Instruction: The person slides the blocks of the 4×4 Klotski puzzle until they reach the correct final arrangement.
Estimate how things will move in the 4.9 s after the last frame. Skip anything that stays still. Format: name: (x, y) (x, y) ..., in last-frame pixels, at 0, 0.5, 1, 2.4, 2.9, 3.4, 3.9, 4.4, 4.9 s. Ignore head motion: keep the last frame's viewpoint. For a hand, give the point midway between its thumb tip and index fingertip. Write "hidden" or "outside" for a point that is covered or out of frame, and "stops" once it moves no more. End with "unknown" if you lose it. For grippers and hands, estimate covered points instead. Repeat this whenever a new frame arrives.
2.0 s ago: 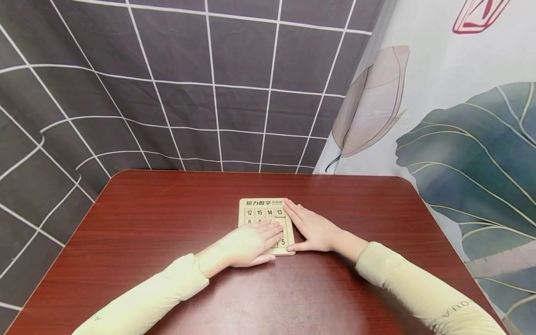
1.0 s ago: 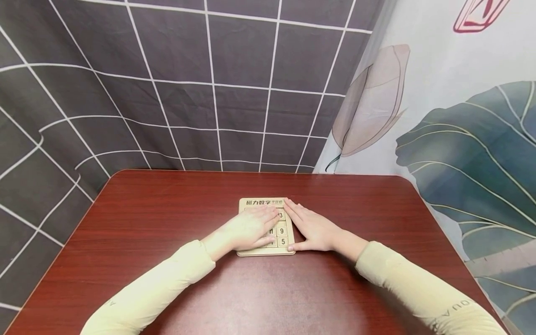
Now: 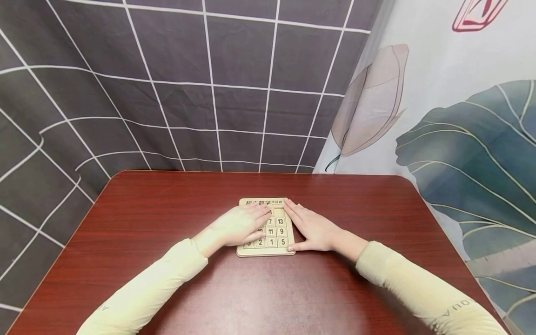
left hand: (272, 225) (280, 225) (276, 225) (269, 225) (246, 224) (249, 224) (261, 225) (251, 233) (248, 232)

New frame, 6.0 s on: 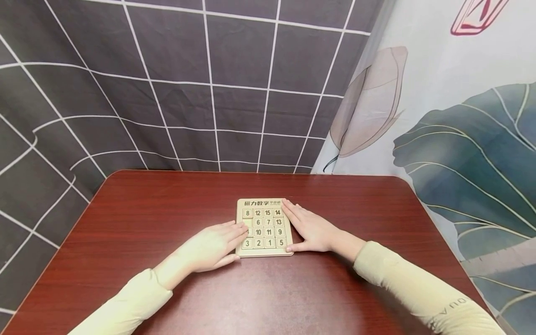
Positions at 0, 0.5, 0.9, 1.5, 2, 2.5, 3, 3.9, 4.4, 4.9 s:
wooden tile number 3: (248, 244) (248, 244) (248, 243) (247, 243) (247, 235) stops
wooden tile number 2: (259, 243) (259, 243) (259, 243) (259, 243) (259, 243) (259, 243) (259, 243) (248, 243) hidden hidden
left hand: (247, 246) (247, 236) (246, 253) (245, 254) (246, 249) (252, 251) (256, 257) (244, 258) (266, 259) (258, 258)

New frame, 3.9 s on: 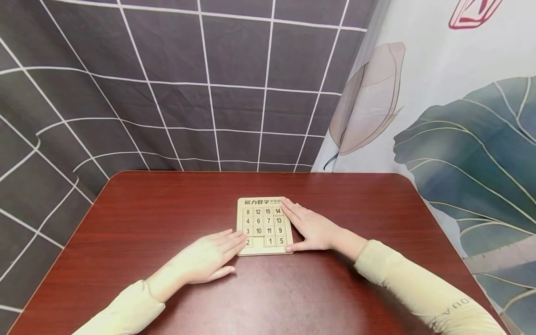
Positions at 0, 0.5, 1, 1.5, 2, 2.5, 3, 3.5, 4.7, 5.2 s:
wooden tile number 1: (271, 241) (270, 241) (262, 241) (258, 241) hidden hidden hidden hidden hidden hidden
wooden tile number 5: (281, 241) (281, 241) (281, 241) (281, 241) (280, 241) (270, 241) stops
left hand: (244, 256) (266, 257) (258, 256) (257, 254) (280, 259) (268, 258) (273, 247) (279, 247) (278, 235) (278, 242)

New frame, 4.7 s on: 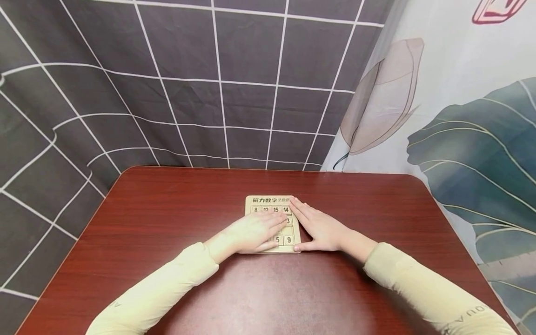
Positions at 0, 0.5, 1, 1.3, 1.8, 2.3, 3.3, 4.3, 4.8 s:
left hand: (286, 234) (285, 241) (286, 223) (286, 225) (286, 234) (277, 223) (280, 223) (270, 223) (272, 223)

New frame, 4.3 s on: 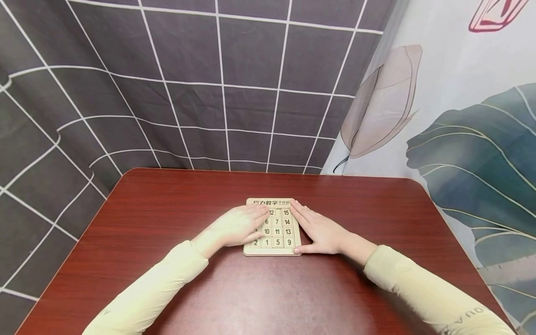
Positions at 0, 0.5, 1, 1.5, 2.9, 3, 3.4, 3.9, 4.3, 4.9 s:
wooden tile number 8: hidden hidden (256, 212) (262, 212) (267, 212) stops
left hand: (270, 225) (273, 225) (256, 225) (261, 225) (256, 229) (256, 227) (255, 228) (250, 246) unknown

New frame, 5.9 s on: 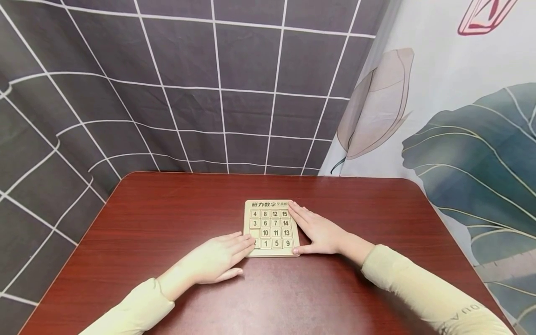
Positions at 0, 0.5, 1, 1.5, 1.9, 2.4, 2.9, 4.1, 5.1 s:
wooden tile number 1: (265, 244) (265, 244) (265, 244) (257, 244) (255, 244) hidden hidden hidden hidden
left hand: (252, 260) (254, 250) (263, 259) (254, 259) (254, 259) (275, 260) (265, 260) (279, 260) (288, 248)

